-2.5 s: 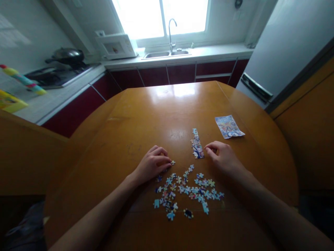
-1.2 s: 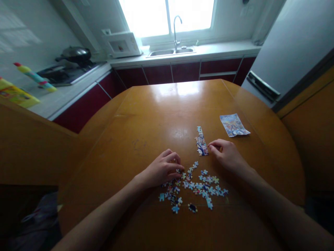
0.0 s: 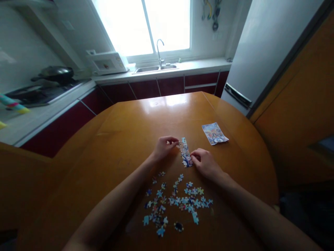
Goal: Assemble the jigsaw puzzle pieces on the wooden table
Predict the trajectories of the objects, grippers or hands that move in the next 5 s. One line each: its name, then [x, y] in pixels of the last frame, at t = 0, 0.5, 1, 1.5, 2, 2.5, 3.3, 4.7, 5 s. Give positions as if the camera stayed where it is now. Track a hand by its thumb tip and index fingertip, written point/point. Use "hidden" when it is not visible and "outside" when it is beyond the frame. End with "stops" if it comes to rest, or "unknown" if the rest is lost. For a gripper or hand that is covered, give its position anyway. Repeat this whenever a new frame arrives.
left hand: [179, 142]/[179, 142] [179, 144]/[179, 144] [181, 146]/[182, 146] [180, 145]/[181, 146] [176, 148]/[183, 150] stops
right hand: [193, 156]/[190, 159] [192, 149]/[188, 150] [189, 145]/[186, 146] [190, 144]/[187, 145] [190, 144]/[187, 146] [190, 144]/[186, 144] [190, 145]/[186, 145] [189, 147]/[182, 148] [189, 147]/[183, 148]

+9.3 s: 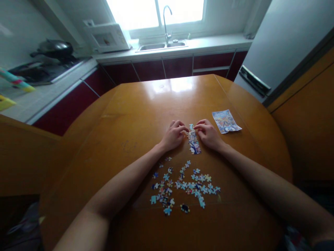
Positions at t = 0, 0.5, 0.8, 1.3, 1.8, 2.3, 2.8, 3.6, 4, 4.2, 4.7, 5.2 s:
right hand: [199, 131]/[194, 131] [198, 130]/[193, 131] [198, 130]/[193, 131] [198, 131]/[193, 131] [198, 131]/[193, 131] [198, 131]/[194, 131] [199, 130]/[194, 130] [199, 177]/[197, 180] [194, 174]/[193, 177] [202, 156]/[199, 157] [207, 155]/[204, 155] [206, 156]/[202, 157]

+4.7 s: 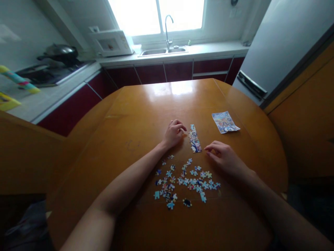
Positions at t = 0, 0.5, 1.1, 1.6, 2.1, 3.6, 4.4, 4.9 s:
left hand: [180, 130]/[186, 132] [181, 130]/[186, 132] [181, 130]/[186, 132] [180, 130]/[186, 132] [180, 131]/[186, 132] [158, 197]/[159, 193] [155, 203]/[158, 194] [159, 201]/[163, 201]

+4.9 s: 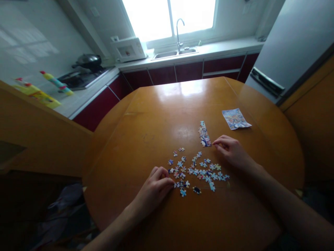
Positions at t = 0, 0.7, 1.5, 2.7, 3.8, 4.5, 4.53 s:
left hand: [171, 185]/[175, 186] [173, 187]/[175, 185] [168, 172]/[170, 169] [175, 184]/[177, 182] [175, 184]/[176, 181] [189, 169]/[192, 169] [189, 169]/[192, 169]

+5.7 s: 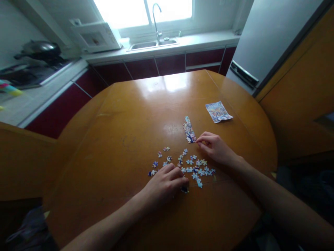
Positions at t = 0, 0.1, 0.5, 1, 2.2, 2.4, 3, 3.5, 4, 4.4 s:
left hand: [182, 184]/[188, 183] [184, 182]/[186, 182] [183, 181]/[183, 178] [175, 175]/[176, 175] [177, 174]/[176, 172] [176, 174]/[177, 172] [177, 176]/[178, 173] [155, 152]/[156, 152] [154, 151]/[155, 150] [157, 154]/[160, 152]

